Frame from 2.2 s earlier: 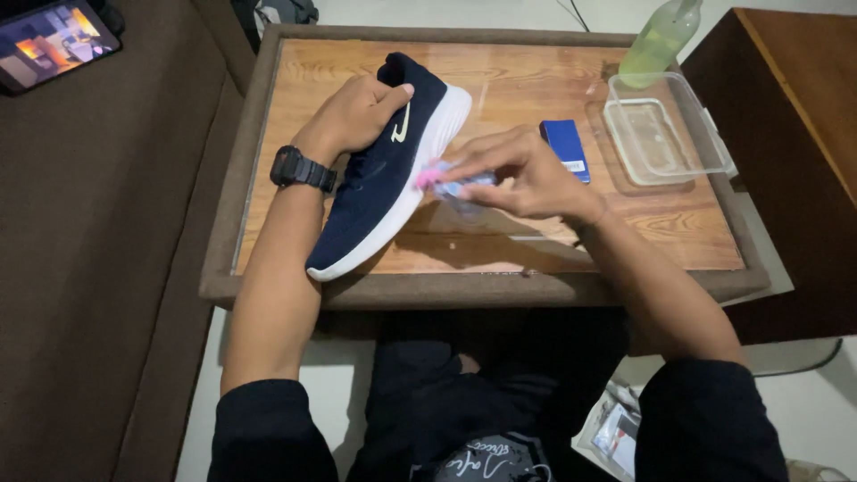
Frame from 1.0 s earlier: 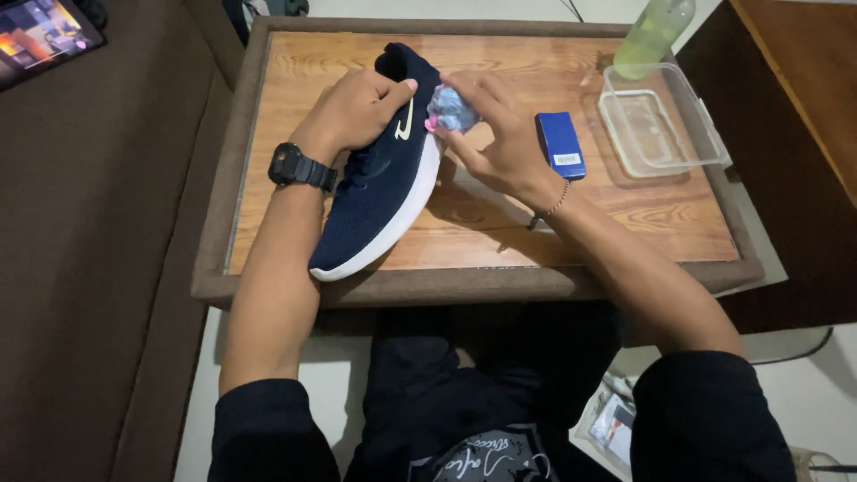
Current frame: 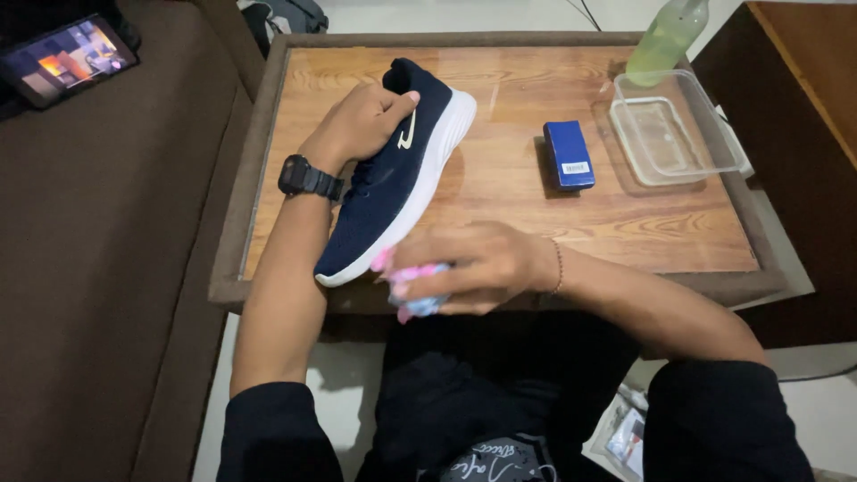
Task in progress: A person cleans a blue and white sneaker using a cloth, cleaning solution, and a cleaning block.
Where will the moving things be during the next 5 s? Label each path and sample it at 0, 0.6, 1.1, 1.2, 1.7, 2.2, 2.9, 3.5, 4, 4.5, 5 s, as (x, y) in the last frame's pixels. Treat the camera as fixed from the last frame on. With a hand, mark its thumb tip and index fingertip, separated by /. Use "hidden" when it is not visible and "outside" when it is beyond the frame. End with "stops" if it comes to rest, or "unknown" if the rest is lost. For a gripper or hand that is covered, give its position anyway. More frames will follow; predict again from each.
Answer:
pink and blue cloth: (415, 285) (459, 154) (485, 123) (469, 143) (458, 233) (511, 94) (474, 148) (475, 110) (497, 103) (487, 113) (469, 152)
right hand: (423, 299)/(403, 296) (450, 171)/(443, 130) (471, 143)/(471, 94) (454, 163)/(453, 116) (466, 261)/(440, 209) (489, 107)/(502, 58) (464, 172)/(457, 126) (468, 108)/(467, 74) (486, 117)/(492, 82) (480, 129)/(473, 95) (457, 168)/(450, 143)

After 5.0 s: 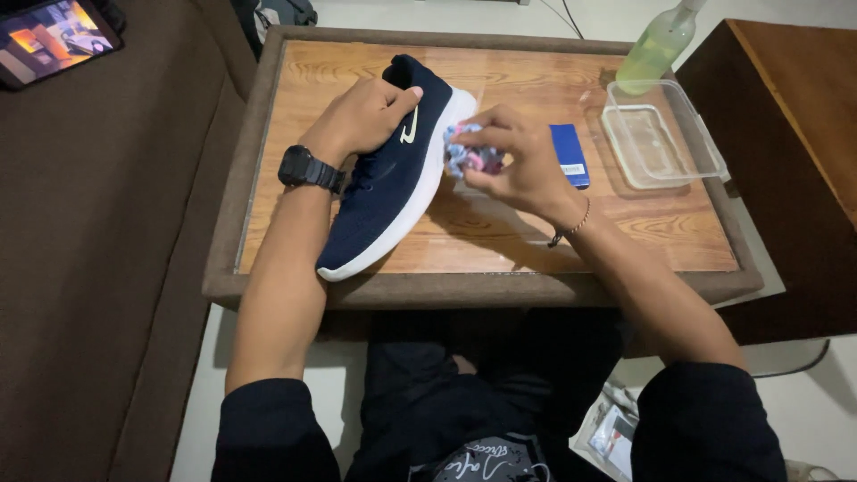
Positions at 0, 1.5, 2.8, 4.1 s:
pink and blue cloth: (470, 151) (441, 246) (566, 94) (566, 94)
blue cleaning block: (569, 154) (569, 154) (561, 120) (658, 78)
right hand: (457, 167)/(452, 142) (459, 268)/(433, 247) (550, 143)/(553, 96) (636, 71)/(652, 70)

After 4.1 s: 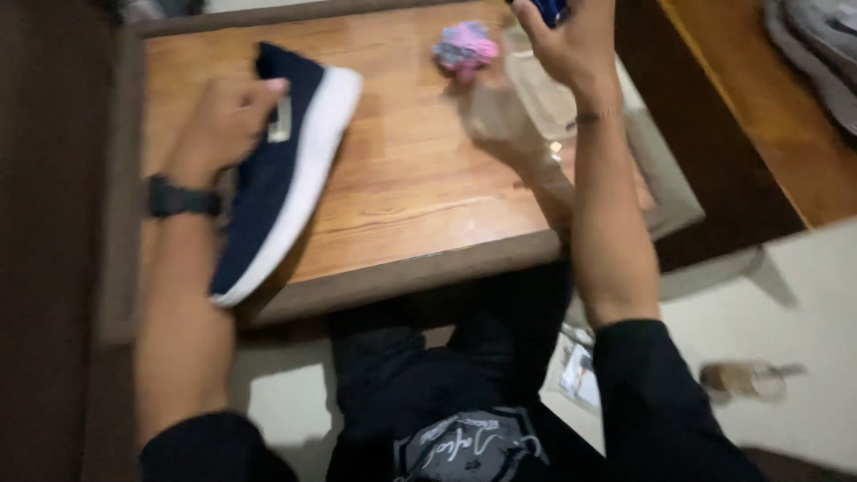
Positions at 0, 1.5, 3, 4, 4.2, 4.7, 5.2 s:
pink and blue cloth: (465, 50) (465, 50) (465, 50) (465, 50) (465, 50) (465, 50) (433, 58)
blue cleaning block: (546, 9) (272, 219) (256, 136) (320, 111) (323, 107) (442, 94) (436, 132)
right hand: (524, 5)/(541, 0) (329, 236)/(290, 233) (336, 141)/(309, 115) (347, 137)/(317, 106) (349, 128)/(321, 100) (453, 104)/(468, 81) (429, 54)/(423, 15)

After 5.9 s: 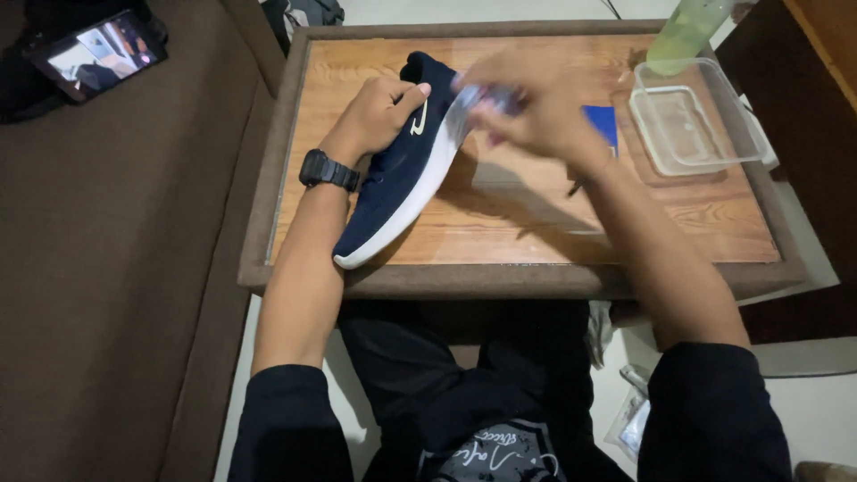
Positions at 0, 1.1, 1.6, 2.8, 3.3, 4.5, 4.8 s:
pink and blue cloth: (490, 103) (412, 189) (422, 180) (429, 186) (462, 130) (437, 169) (452, 126)
right hand: (469, 117)/(461, 79) (409, 226)/(393, 219) (441, 179)/(419, 159) (452, 207)/(421, 193) (467, 147)/(453, 132) (442, 189)/(427, 168) (461, 142)/(444, 124)

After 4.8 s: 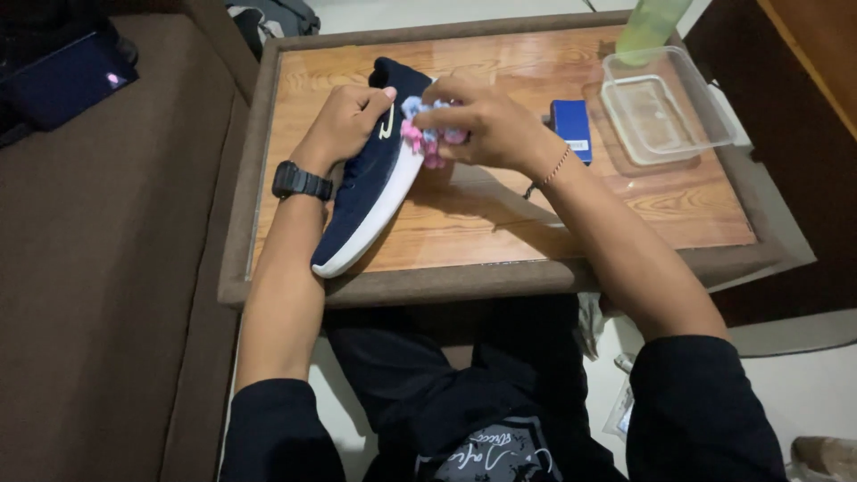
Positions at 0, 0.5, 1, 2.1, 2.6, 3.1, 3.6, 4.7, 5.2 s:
pink and blue cloth: (428, 129) (569, 41) (568, 70) stops
blue cleaning block: (570, 130) (570, 130) (575, 138) (672, 79) (664, 84) (642, 38) (444, 109) (454, 123) (450, 107)
right hand: (438, 144)/(419, 127) (560, 46)/(569, 20) (560, 123)/(573, 94) (660, 102)/(658, 63) (652, 111)/(653, 70) (628, 72)/(652, 27) (441, 131)/(419, 104) (447, 153)/(423, 127) (447, 135)/(419, 106)

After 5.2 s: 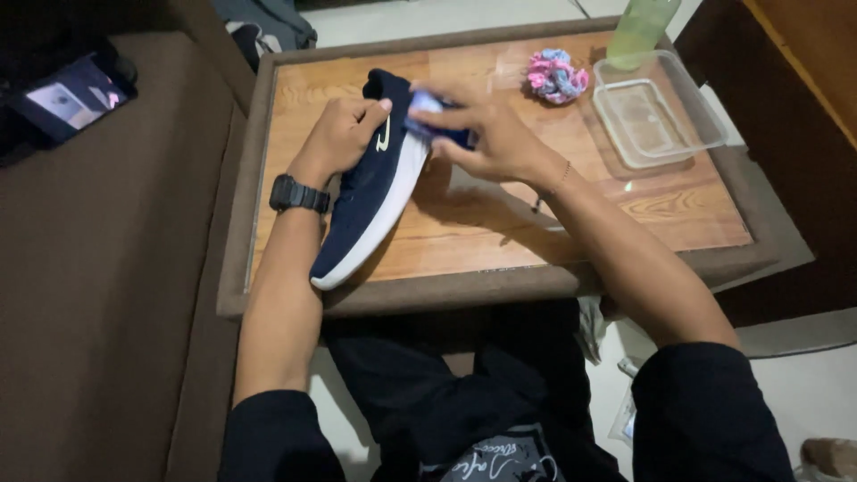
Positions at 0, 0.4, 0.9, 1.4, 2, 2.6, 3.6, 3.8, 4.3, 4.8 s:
pink and blue cloth: (556, 76) (556, 76) (556, 76) (556, 76) (556, 76) (556, 76) (556, 76) (556, 76) (556, 76) (535, 70)
blue cleaning block: (439, 118) (455, 92) (447, 103) (449, 106) (456, 114) (455, 108) (451, 120) (453, 114) (573, 140) (563, 147)
right hand: (439, 144)/(411, 117) (453, 113)/(432, 83) (443, 121)/(422, 91) (446, 125)/(420, 101) (454, 139)/(432, 113) (443, 134)/(424, 108) (450, 151)/(422, 121) (452, 145)/(427, 120) (547, 135)/(560, 105) (532, 85)/(532, 83)

